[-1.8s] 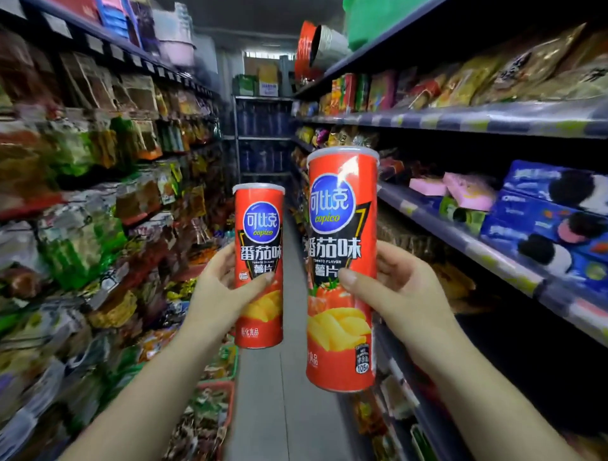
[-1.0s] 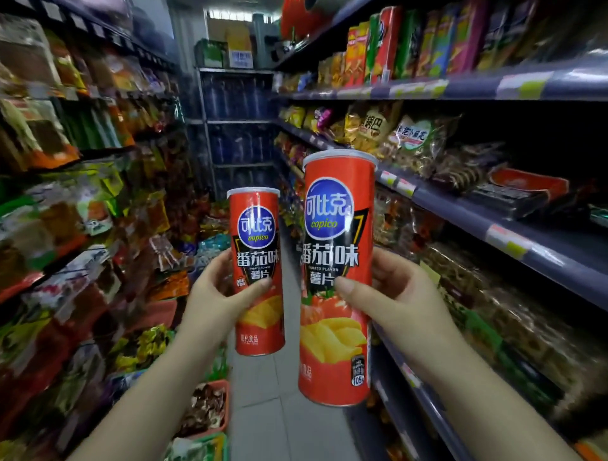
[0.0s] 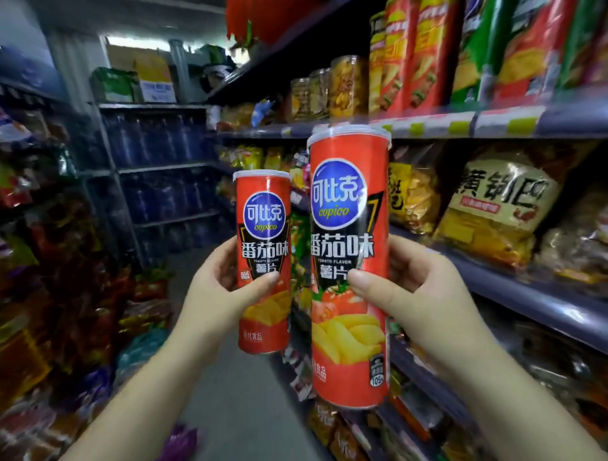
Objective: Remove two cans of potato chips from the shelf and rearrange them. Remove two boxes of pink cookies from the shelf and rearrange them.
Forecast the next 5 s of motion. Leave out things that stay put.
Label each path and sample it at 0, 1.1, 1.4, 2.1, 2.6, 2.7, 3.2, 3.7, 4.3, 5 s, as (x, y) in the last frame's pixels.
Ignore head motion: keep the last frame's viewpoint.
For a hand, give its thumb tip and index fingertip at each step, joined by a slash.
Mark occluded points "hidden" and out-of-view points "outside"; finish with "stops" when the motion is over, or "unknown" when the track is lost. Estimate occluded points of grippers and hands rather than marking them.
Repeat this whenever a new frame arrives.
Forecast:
small red Copico chip can: (263, 262) (538, 68) outside outside outside outside outside outside outside outside
tall red Copico chip can: (349, 266) outside outside outside outside outside outside outside outside outside
left hand: (280, 281)/(255, 238) (464, 94)/(481, 68) (543, 10)/outside outside outside outside outside outside (525, 72)/(523, 31) (606, 331)/outside
right hand: (352, 279)/(344, 243) (535, 80)/(545, 69) outside outside outside outside outside outside outside outside

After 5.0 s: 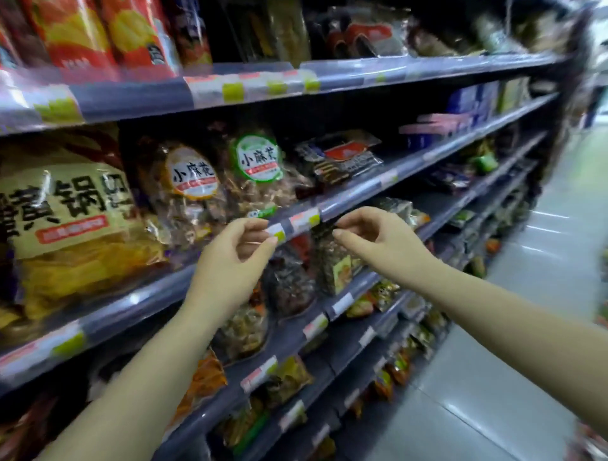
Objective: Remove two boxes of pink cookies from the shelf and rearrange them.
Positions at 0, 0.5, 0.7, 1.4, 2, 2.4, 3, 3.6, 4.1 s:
pink Pocky box: (426, 128) (426, 128) (426, 128) (426, 128) (426, 131) (435, 123) (471, 143) (467, 158) (455, 162)
pink Pocky box: (444, 119) (444, 119) (444, 119) (441, 111) (428, 121) (447, 113) (465, 154) (468, 162) (467, 157)
left hand: (274, 235)/(272, 223) (432, 182)/(427, 175) (464, 157)/(452, 152) (423, 124)/(413, 122) (434, 118)/(414, 126) (433, 125)/(437, 108) (480, 137)/(467, 131) (487, 159)/(463, 148) (467, 170)/(451, 145)
right hand: (332, 232)/(336, 229) (465, 188)/(462, 190) (483, 161)/(478, 162) (453, 110)/(452, 107) (443, 121)/(434, 113) (468, 112)/(452, 109) (477, 143)/(473, 131) (473, 157)/(479, 125) (490, 141)/(467, 138)

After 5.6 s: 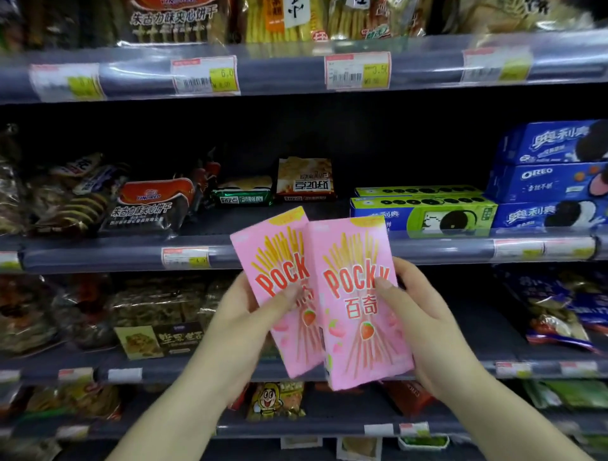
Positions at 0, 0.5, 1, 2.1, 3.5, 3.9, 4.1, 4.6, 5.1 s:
pink Pocky box: (285, 290) (487, 421) outside outside outside outside outside outside outside
pink Pocky box: (361, 302) (473, 350) outside outside outside outside outside outside outside
right hand: (380, 284)/(366, 265) (486, 342)/(480, 329) outside outside outside outside outside outside outside

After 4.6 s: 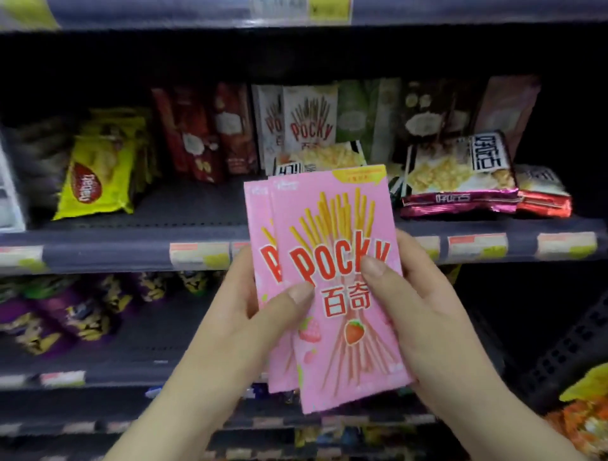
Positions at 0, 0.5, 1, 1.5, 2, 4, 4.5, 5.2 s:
pink Pocky box: (266, 280) (211, 105) (139, 62) (140, 81) hidden hidden hidden hidden
pink Pocky box: (340, 287) (240, 226) (171, 146) (172, 147) (170, 145) hidden hidden (174, 133)
dark red biscuit box: (193, 133) (193, 133) (193, 133) (193, 133) (105, 125) hidden hidden (223, 121)
left hand: (305, 299)/(308, 247) (217, 215)/(205, 175) (146, 146)/(145, 123) (144, 142)/(141, 114) (139, 143)/(129, 85) unknown
right hand: (367, 271)/(348, 235) (264, 231)/(279, 169) (171, 157)/(182, 123) (162, 150)/(177, 130) (156, 125)/(177, 95) unknown

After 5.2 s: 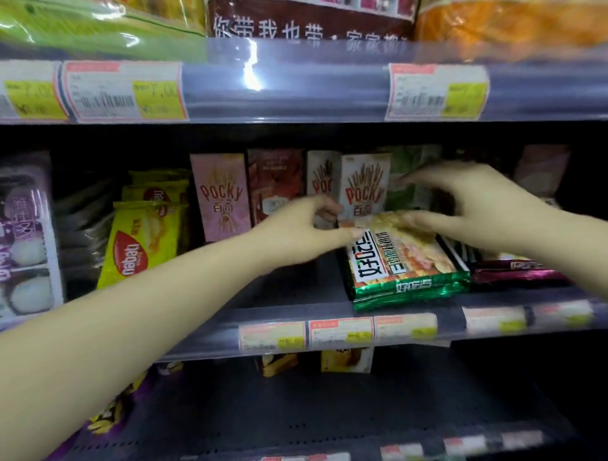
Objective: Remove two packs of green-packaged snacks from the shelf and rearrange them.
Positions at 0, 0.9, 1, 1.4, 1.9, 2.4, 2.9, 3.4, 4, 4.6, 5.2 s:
green-edged walnut biscuit pack: (401, 259) (384, 252) (371, 254) (313, 252) (314, 259) (323, 262) (322, 265) (328, 256) (332, 248) (310, 267) hidden
green-edged walnut biscuit pack: hidden (457, 256) (442, 249) (414, 257) (407, 258) (417, 263) (418, 264) (420, 252) (421, 236) (436, 251) (107, 441)
left hand: (362, 231)/(345, 213) (389, 244)/(335, 209) (370, 244)/(325, 216) (304, 240)/(281, 227) (309, 247)/(289, 232) (316, 251)/(304, 243) (316, 253)/(300, 241) (322, 244)/(284, 210) (324, 242)/(276, 192) (290, 264)/(251, 201) unknown
right hand: (408, 226)/(401, 190) (445, 256)/(448, 227) (433, 273)/(428, 239) (443, 270)/(426, 262) (401, 251)/(435, 233) (404, 258)/(426, 230) (403, 256)/(423, 227) (417, 256)/(450, 208) (429, 246)/(448, 210) (469, 269)/(452, 228) outside/(132, 376)

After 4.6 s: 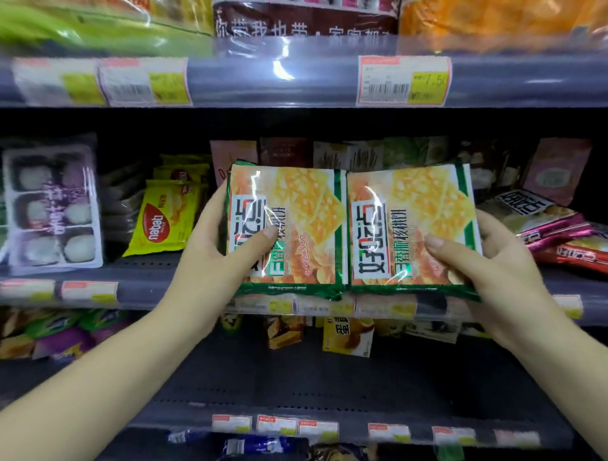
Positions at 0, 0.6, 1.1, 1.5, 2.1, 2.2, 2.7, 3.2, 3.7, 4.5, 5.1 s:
green-edged walnut biscuit pack: (287, 231) outside hidden hidden hidden hidden hidden outside outside outside outside
green-edged walnut biscuit pack: (411, 230) (120, 341) outside outside outside outside outside outside outside outside outside
left hand: (273, 229)/(247, 176) outside unknown
right hand: (436, 245)/(432, 211) (147, 358)/(141, 300) outside outside outside outside outside outside outside outside outside

